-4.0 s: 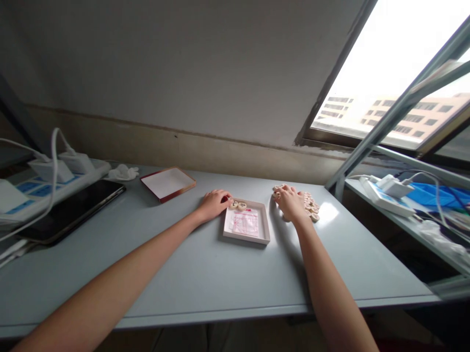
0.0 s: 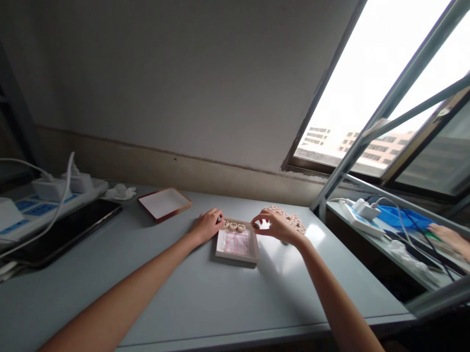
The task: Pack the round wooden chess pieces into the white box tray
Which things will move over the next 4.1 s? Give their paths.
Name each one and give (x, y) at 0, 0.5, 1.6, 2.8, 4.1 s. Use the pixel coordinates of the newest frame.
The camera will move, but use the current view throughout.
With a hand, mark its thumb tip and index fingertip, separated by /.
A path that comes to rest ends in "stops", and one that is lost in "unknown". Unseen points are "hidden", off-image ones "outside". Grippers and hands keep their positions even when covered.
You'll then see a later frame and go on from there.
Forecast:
round wooden chess piece: (255, 224) (248, 228) stops
left hand: (223, 219)/(222, 221) (222, 219)/(221, 221) (222, 218)/(220, 222) (226, 219)/(225, 221) (227, 228)/(224, 221)
right hand: (255, 229)/(252, 225) (249, 230)/(248, 228) (235, 233)/(235, 228) (258, 217)/(258, 216) (232, 235)/(235, 228)

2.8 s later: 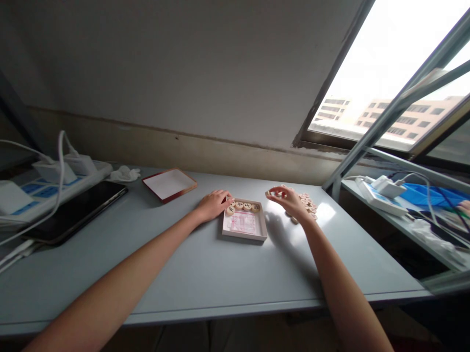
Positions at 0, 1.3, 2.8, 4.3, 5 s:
round wooden chess piece: (269, 195) hidden (230, 210) stops
round wooden chess piece: hidden hidden (281, 204) (247, 213) (247, 213)
round wooden chess piece: hidden hidden hidden (288, 203) (256, 213)
right hand: (266, 196)/(267, 195) (240, 214)/(242, 207) (280, 203)/(283, 206) (285, 202)/(290, 203) (256, 215)/(257, 211)

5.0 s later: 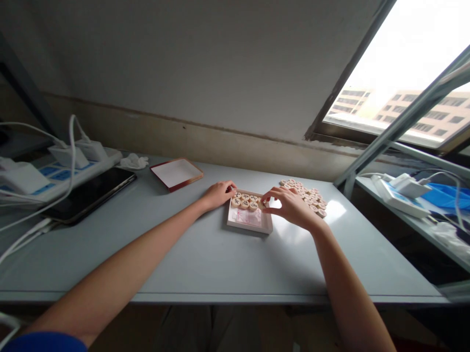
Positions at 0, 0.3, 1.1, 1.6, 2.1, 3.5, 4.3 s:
round wooden chess piece: hidden hidden (296, 206) (235, 209) stops
right hand: (262, 207)/(263, 203) (261, 209)/(264, 204) (296, 208)/(296, 207) (237, 215)/(235, 208) (264, 198)/(262, 200) (247, 214)/(251, 212) (303, 208)/(305, 210)

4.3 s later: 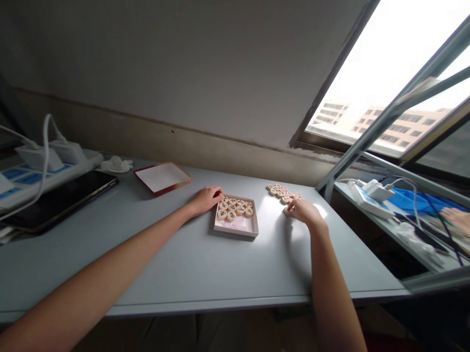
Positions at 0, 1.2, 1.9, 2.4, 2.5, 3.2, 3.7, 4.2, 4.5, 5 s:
round wooden chess piece: (287, 210) (241, 217) stops
round wooden chess piece: hidden hidden (283, 203) (250, 220) stops
round wooden chess piece: hidden hidden hidden hidden hidden (277, 198) (263, 195) (225, 219) stops
left hand: (223, 194)/(223, 197) (223, 195)/(224, 197) (231, 215)/(227, 195) (230, 212)/(226, 196) (230, 213)/(226, 196) (224, 195)/(224, 194) stops
right hand: (288, 212)/(290, 214) (246, 219)/(246, 220) (283, 201)/(285, 203) (251, 225)/(250, 219) (250, 223)/(249, 217) (276, 197)/(279, 190) (261, 198)/(262, 194) (230, 222)/(225, 215) (228, 222)/(228, 224) (270, 196)/(269, 191)

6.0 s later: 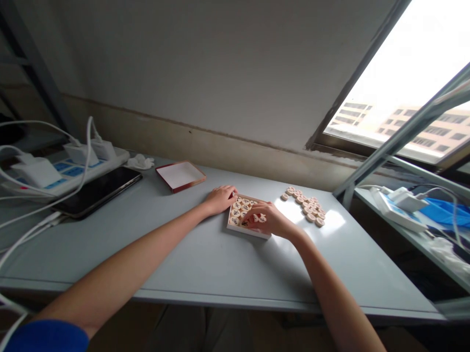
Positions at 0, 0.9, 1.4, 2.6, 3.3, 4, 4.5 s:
round wooden chess piece: (284, 197) (282, 201) (253, 224) stops
round wooden chess piece: hidden hidden hidden (284, 202) (279, 204) (260, 224) (260, 227)
right hand: (248, 224)/(244, 222) (280, 200)/(281, 199) (258, 230)/(249, 220) (282, 202)/(282, 197) (279, 201)/(275, 200) (266, 228)/(264, 226) (262, 226)/(262, 225)

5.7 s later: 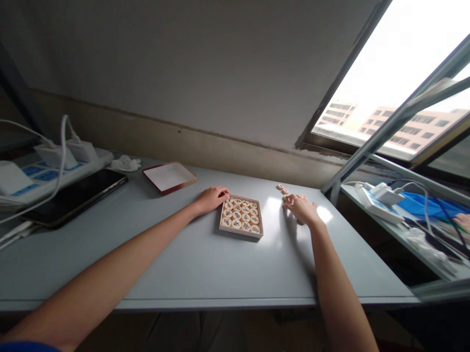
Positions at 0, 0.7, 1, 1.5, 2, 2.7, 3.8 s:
round wooden chess piece: (287, 200) (239, 198) (233, 204) stops
round wooden chess piece: hidden (288, 204) (283, 204) (275, 203) (242, 204) stops
left hand: (229, 194)/(230, 197) (232, 194)/(229, 204) (235, 200)/(231, 203) (234, 199)/(232, 202) (236, 200)/(234, 201) (233, 196)/(233, 200) (231, 196)/(232, 199)
right hand: (284, 202)/(285, 199) (241, 199)/(240, 198) (262, 194)/(258, 190) (275, 202)/(273, 203) (242, 207)/(236, 204) (244, 208)/(245, 205) (284, 198)/(282, 197)

